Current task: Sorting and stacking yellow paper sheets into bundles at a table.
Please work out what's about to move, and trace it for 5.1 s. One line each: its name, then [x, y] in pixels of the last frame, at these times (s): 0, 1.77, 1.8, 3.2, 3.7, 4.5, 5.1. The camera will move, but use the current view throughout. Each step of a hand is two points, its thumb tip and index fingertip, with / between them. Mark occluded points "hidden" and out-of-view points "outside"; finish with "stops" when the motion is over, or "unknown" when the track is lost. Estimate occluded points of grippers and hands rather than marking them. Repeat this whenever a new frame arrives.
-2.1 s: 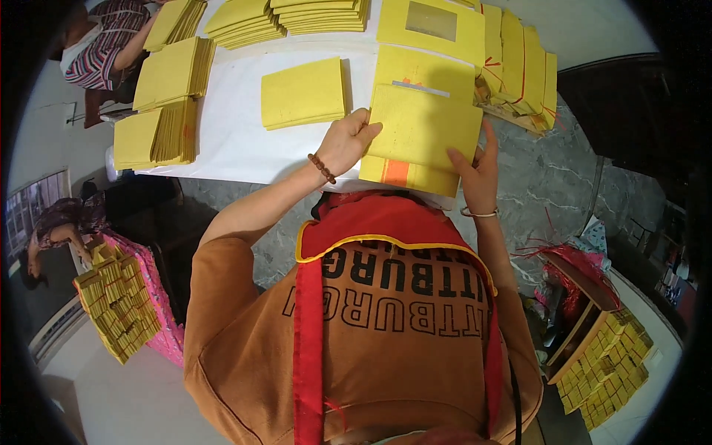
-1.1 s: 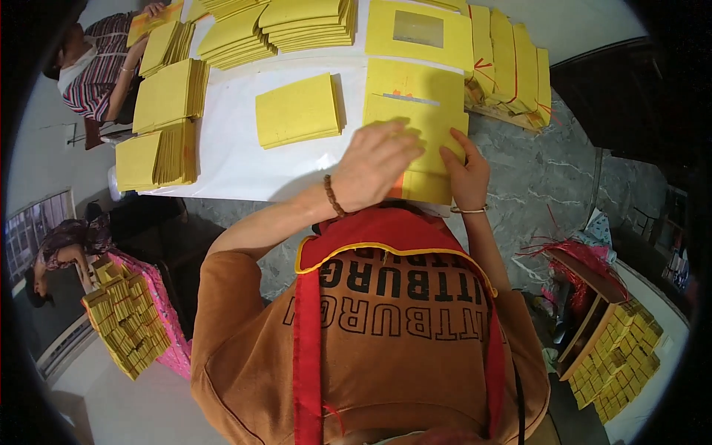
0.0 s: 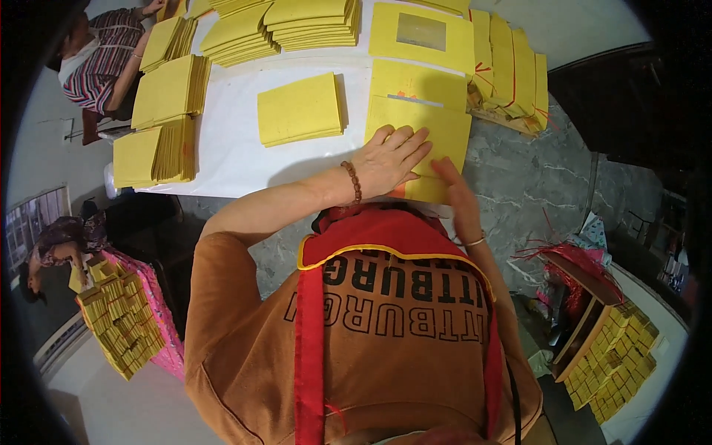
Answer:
bundle of yellow paper sheets: [417, 136] [300, 110] stops
left hand: [412, 177]/[428, 145] [310, 139]/[315, 105] [311, 139]/[318, 105] [380, 165]/[379, 168] [367, 145]/[387, 128] [371, 148]/[366, 155] [365, 144]/[361, 131]
right hand: [434, 188]/[443, 156] [444, 167]/[444, 154] [442, 167]/[442, 154] [476, 162]/[448, 146] [448, 163]/[448, 153] [448, 156]/[450, 139] [442, 157]/[451, 137]

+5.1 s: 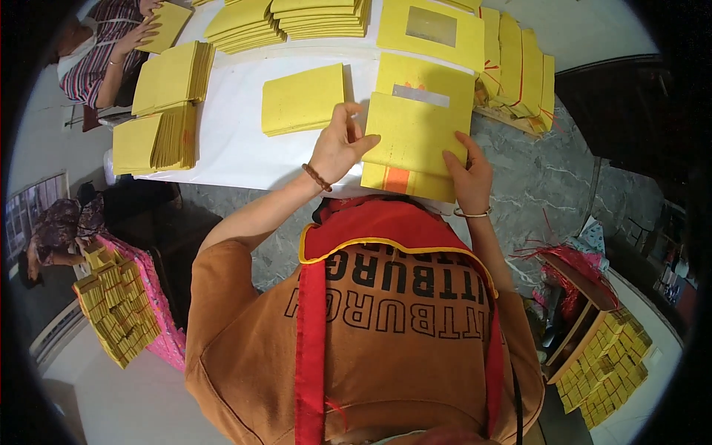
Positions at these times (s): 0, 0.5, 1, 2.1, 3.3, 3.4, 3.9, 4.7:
bundle of yellow paper sheets: [417, 133] [418, 135] [419, 135] [303, 99] [298, 93] stops
left hand: [369, 137]/[366, 123] [417, 157]/[429, 131] [418, 174]/[431, 141] [311, 126]/[327, 98] [389, 173]/[391, 163] [385, 164]/[386, 160] [383, 159]/[385, 161] [361, 146]/[391, 139]
right hand: [446, 154]/[456, 134] [442, 161]/[457, 140] [434, 188]/[438, 160] [473, 159]/[462, 149] [464, 161]/[445, 159] [471, 158]/[445, 157] [474, 163]/[448, 152] [457, 174]/[458, 165]

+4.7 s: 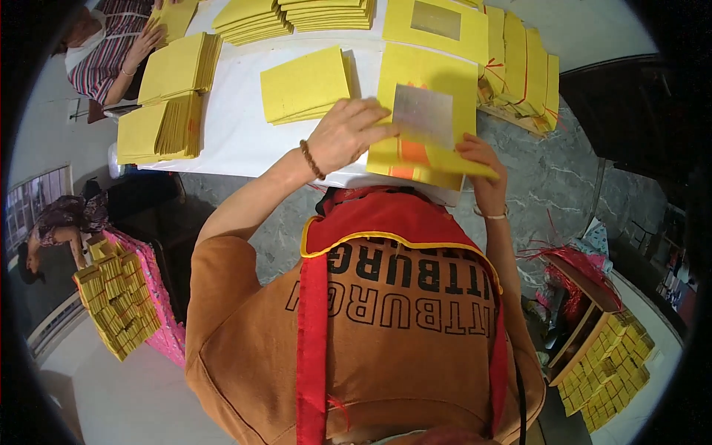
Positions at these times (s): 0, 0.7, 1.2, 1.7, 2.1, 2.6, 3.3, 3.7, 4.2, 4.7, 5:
bundle of yellow paper sheets: [425, 119] [420, 122] [420, 121] [419, 122] [419, 122] [415, 116] [307, 88] [303, 84] stops
left hand: [366, 133]/[396, 126] [382, 128]/[383, 129] [381, 123]/[376, 115] [415, 186]/[430, 141] [409, 176]/[427, 139] [411, 139]/[431, 112] [313, 117]/[320, 88] [311, 121]/[320, 80] [389, 174]/[401, 153] [389, 152]/[390, 149] [390, 150]/[391, 149]
right hand: [463, 163]/[463, 154] [452, 136]/[470, 114] [452, 134]/[465, 116] [450, 134]/[464, 118] [416, 181]/[434, 145] [508, 151]/[493, 126] [482, 147]/[471, 136] [446, 159]/[446, 144] [450, 156]/[448, 147] [476, 144]/[451, 145] [480, 144]/[452, 146]

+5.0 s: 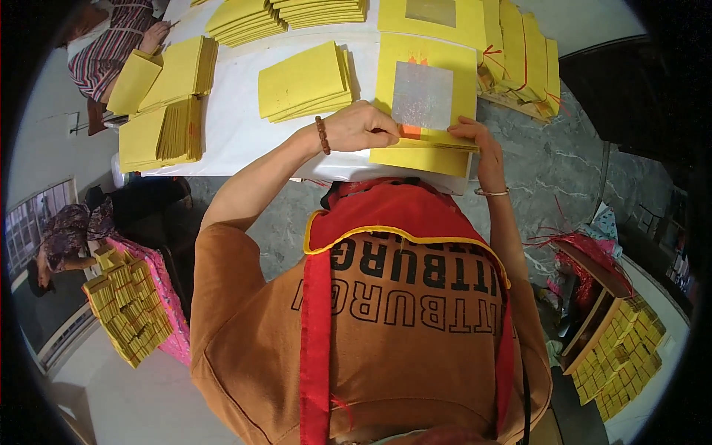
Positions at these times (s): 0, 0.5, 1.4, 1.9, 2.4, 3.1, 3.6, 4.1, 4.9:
bundle of yellow paper sheets: [424, 98] [425, 98] [424, 128] [426, 117] [425, 115] [425, 116] [419, 109] [304, 81] [294, 75]
left hand: [392, 141]/[393, 140] [392, 137]/[392, 138] [383, 156]/[388, 145] [387, 118]/[386, 128] [389, 106]/[383, 90] [424, 169]/[439, 130] [408, 125]/[427, 94] [303, 106]/[314, 79] [389, 166]/[407, 140]
right hand: [483, 130]/[455, 134] [489, 139]/[456, 129] [454, 176]/[453, 164] [455, 132]/[470, 108] [452, 132]/[465, 110] [428, 176]/[445, 140] [505, 143]/[490, 124] [491, 141]/[474, 129] [451, 145]/[451, 135]

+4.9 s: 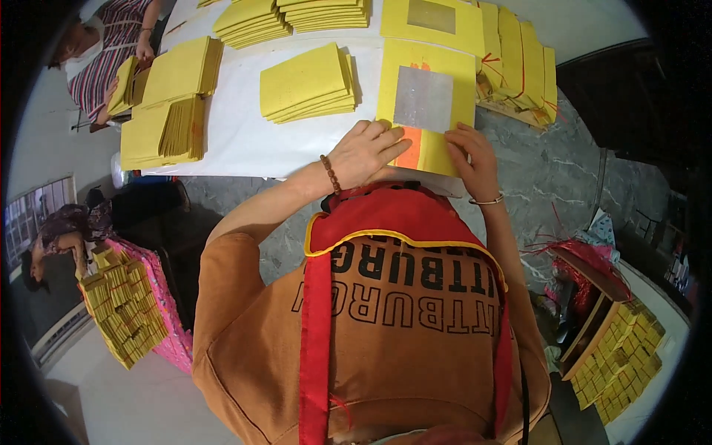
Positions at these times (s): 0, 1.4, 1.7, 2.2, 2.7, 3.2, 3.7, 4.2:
bundle of yellow paper sheets: [424, 105] [426, 102] [426, 101] [421, 125] [428, 113] stops
left hand: [391, 168]/[409, 142] [393, 140]/[394, 142] [394, 156]/[405, 136] [378, 150]/[386, 140] [388, 115]/[386, 116] [389, 110]/[384, 118] [420, 123]/[427, 94] [429, 142]/[437, 107]
right hand: [452, 148]/[451, 138] [477, 138]/[459, 134] [456, 146]/[456, 134] [452, 176]/[449, 160] [456, 132]/[466, 111] [450, 130]/[458, 110] [449, 131]/[458, 112] [433, 167]/[444, 138]

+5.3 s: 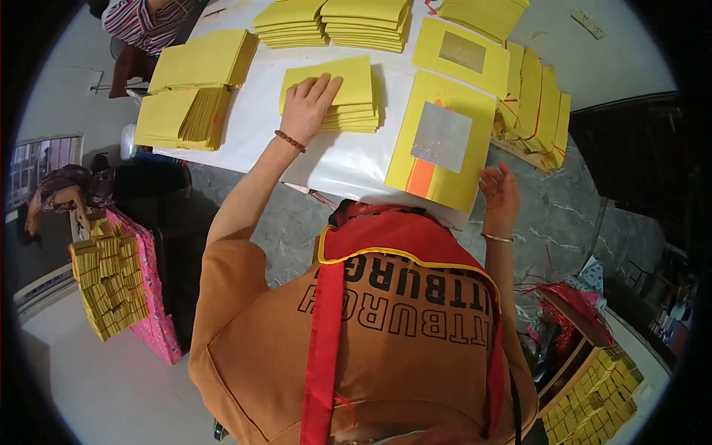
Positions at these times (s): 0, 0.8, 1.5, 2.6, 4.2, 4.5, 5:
bundle of yellow paper sheets: [442, 139] [442, 139] [442, 139] [442, 137] [439, 156] [440, 149] [436, 151]
left hand: [326, 103]/[336, 78] [341, 130]/[360, 91] [411, 180]/[408, 171] [408, 167]/[406, 168] [397, 173]/[407, 165] [405, 162]/[405, 141] [399, 160]/[389, 117]
right hand: [511, 176]/[500, 162] [461, 181]/[463, 170] [473, 172]/[466, 169] [496, 181]/[468, 168] [461, 198]/[461, 185] [469, 164]/[482, 147] [462, 163]/[476, 143]

